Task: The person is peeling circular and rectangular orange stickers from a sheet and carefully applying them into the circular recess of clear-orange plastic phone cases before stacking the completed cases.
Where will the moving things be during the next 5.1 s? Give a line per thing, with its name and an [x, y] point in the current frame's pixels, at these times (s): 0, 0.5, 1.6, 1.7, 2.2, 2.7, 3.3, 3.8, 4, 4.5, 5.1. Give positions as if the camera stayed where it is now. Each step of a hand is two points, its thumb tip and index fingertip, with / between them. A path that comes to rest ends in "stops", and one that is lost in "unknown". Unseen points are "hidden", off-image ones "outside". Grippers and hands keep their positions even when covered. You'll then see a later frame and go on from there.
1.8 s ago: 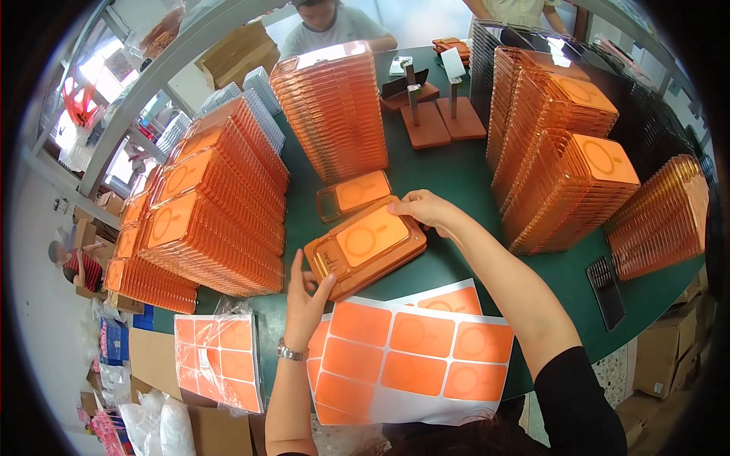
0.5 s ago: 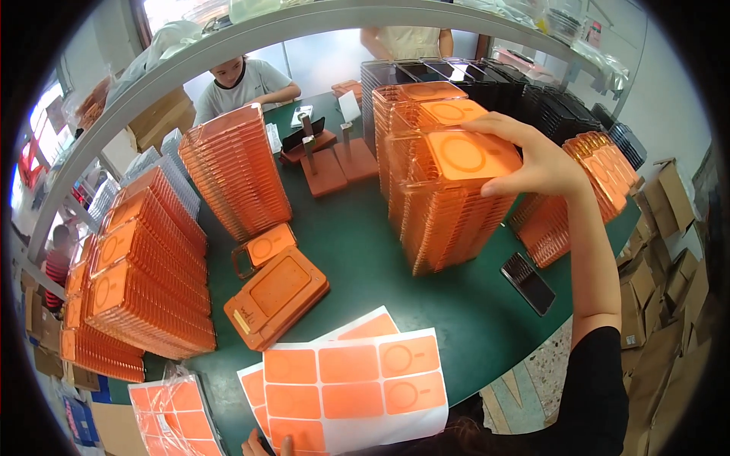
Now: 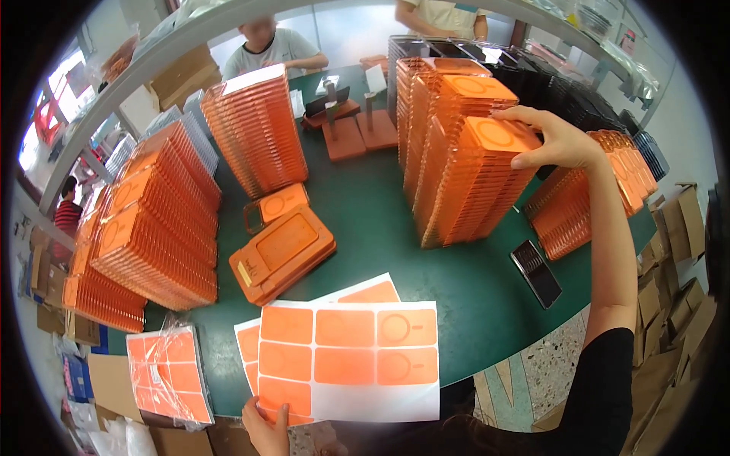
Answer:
clear-orange phone case: [493, 135] [512, 131] hidden hidden [497, 137] stops
clear-orange phone case: [276, 205] [276, 205] [276, 205] [276, 205] [276, 205] [276, 205] [274, 206] [274, 244] stops
rectangular orange sticker: [285, 397] [285, 397] [298, 426] [297, 426] [281, 234] [298, 246] [292, 248] hidden hidden hidden hidden
left hand: [285, 408]/[255, 399] [292, 416]/[265, 412] [354, 428]/[357, 424] [356, 428]/[362, 428] [358, 440]/[363, 440] [223, 295]/[227, 287] [254, 233]/[251, 229] [258, 291]/[253, 279] [261, 288]/[244, 254] [249, 289]/[228, 263] [264, 291]/[236, 249]
right hand: [514, 165]/[497, 117] [526, 174]/[517, 133] [340, 424]/[331, 420] [331, 419]/[326, 414] [295, 208]/[290, 208] [306, 216]/[303, 216] [301, 213]/[294, 209] [319, 203]/[319, 206] [307, 207]/[314, 223] [299, 227]/[306, 218] [303, 267]/[278, 222]

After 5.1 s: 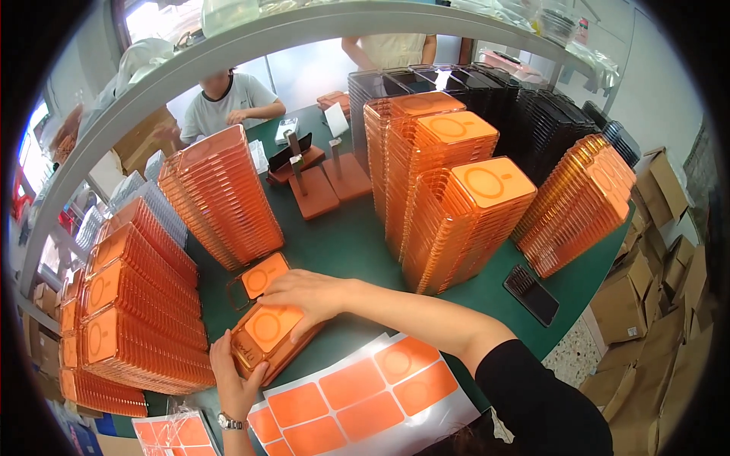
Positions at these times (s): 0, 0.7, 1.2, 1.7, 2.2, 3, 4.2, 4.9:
clear-orange phone case: [267, 326] [443, 265] [537, 260] [480, 180] [485, 174] hidden hidden [486, 175]
white sheet of orange stickers: [367, 405] [367, 410] [364, 405] [363, 400] [367, 404] [363, 412] [373, 427] [371, 428]
rectangular orange sticker: [315, 435] [315, 435] [315, 435] [315, 435] [315, 435] [315, 435] [336, 449] [346, 385]
left hand: [263, 367]/[225, 331] outside/[296, 442] outside/[300, 451] outside/[293, 454] outside/[295, 453] outside outside outside
right hand: [298, 341]/[263, 297] [527, 268]/[379, 287] [596, 280]/[479, 271] [509, 208]/[485, 152] [523, 198]/[502, 151] [416, 449]/[390, 446] outside [337, 359]/[336, 367]

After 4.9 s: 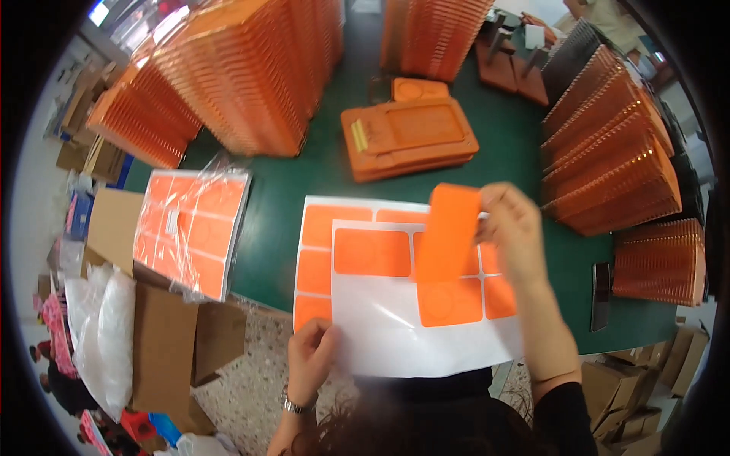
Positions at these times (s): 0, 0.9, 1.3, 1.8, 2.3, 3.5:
clear-orange phone case: [411, 89] [413, 90] [409, 95] [397, 118] [404, 134] [415, 95]
white sheet of orange stickers: [422, 299] [431, 274] stops
rectangular orange sticker: [448, 234] [421, 145] [437, 134] [427, 143] hidden hidden
left hand: [336, 329]/[340, 331] [365, 85]/[366, 76] [374, 106]/[371, 100] [356, 143]/[349, 140] [370, 158]/[357, 115] [399, 109]/[352, 37]
right hand: [485, 195]/[476, 202] [392, 117]/[403, 112] [387, 134]/[387, 123] [481, 114]/[479, 109] [445, 107]/[447, 129] [445, 131]/[432, 67]

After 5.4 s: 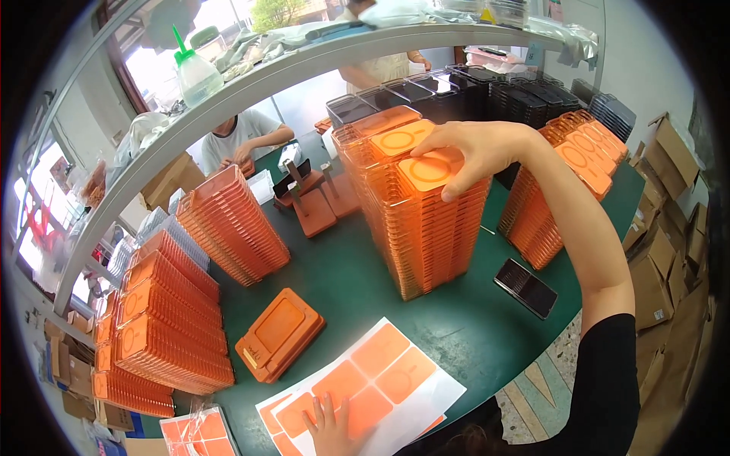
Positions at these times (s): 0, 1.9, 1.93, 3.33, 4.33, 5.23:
clear-orange phone case: [420, 174] [439, 166] stops
tall stack of orange phone cases: [234, 226] [233, 260] [232, 260] [265, 261] [275, 327] [275, 327]
orange alignment jig: [279, 334] [288, 334] [288, 334] [323, 337] [311, 344] [311, 344]
right hand: [449, 197]/[422, 152] [280, 253]/[271, 261] [280, 253]/[271, 261] [318, 253]/[315, 261] [398, 424]/[391, 415] [384, 435]/[372, 418]

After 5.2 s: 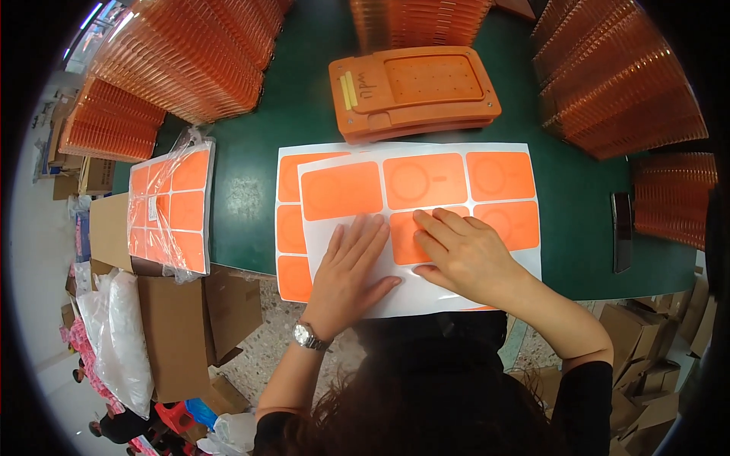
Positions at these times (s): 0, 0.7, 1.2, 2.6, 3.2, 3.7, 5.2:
clear-orange phone case: hidden hidden hidden outside [383, 75] [411, 86] [606, 120]
white sheet of orange stickers: [420, 228] [422, 227] [426, 224] [436, 221] [436, 221] [436, 221] [423, 219]
rectangular orange sticker: [424, 235] [425, 231] [428, 227] [447, 85] [441, 93] hidden hidden
left hand: [391, 277]/[388, 225] [392, 258]/[388, 220] [394, 255]/[383, 216] outside [336, 124]/[331, 119] [361, 119]/[338, 69] [460, 278]/[470, 212]
right hand: [424, 270]/[427, 237] [417, 264]/[420, 245] [420, 257]/[422, 248] [397, 81]/[397, 74] [506, 85]/[497, 78] [459, 55]/[462, 78] [616, 163]/[543, 109]

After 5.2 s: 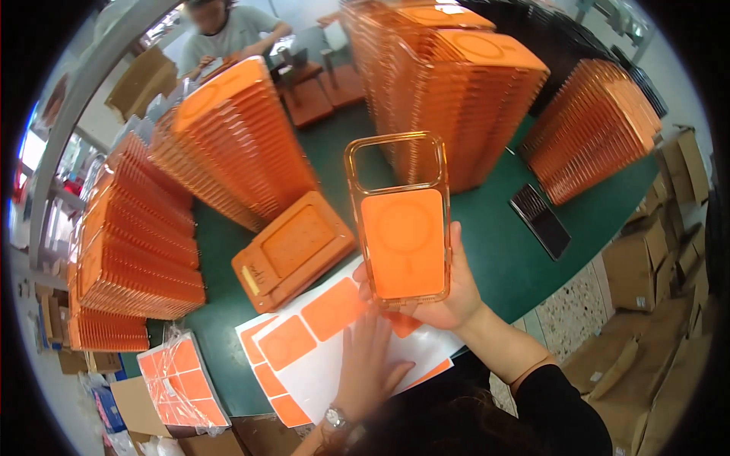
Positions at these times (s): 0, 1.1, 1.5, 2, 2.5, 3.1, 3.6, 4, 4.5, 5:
clear-orange phone case: [399, 220] [465, 232] [456, 226] stops
clear-orange phone case: [213, 97] [213, 97] [213, 97] [213, 97] [213, 97] [215, 100] [195, 91] [255, 245] [293, 245] [295, 245]
rectangular orange sticker: [403, 320] [403, 320] [399, 335] [402, 344] [315, 250] [294, 244] [295, 244] [303, 247] hidden hidden
left hand: [404, 363]/[380, 317] [363, 359]/[364, 332] [365, 321]/[375, 292] [374, 318]/[376, 290] [370, 341]/[373, 322] [176, 158]/[166, 137] [154, 161]/[156, 147] [241, 299]/[237, 295] [271, 293]/[248, 273] [272, 293]/[243, 264]
right hand: [458, 217]/[365, 234] [483, 253]/[475, 211] [411, 327]/[405, 316] [419, 330]/[418, 324] [363, 261]/[351, 251] [316, 266]/[318, 257] [300, 258]/[312, 255] [333, 224]/[338, 227] [321, 202]/[334, 215] [330, 242]/[322, 196]

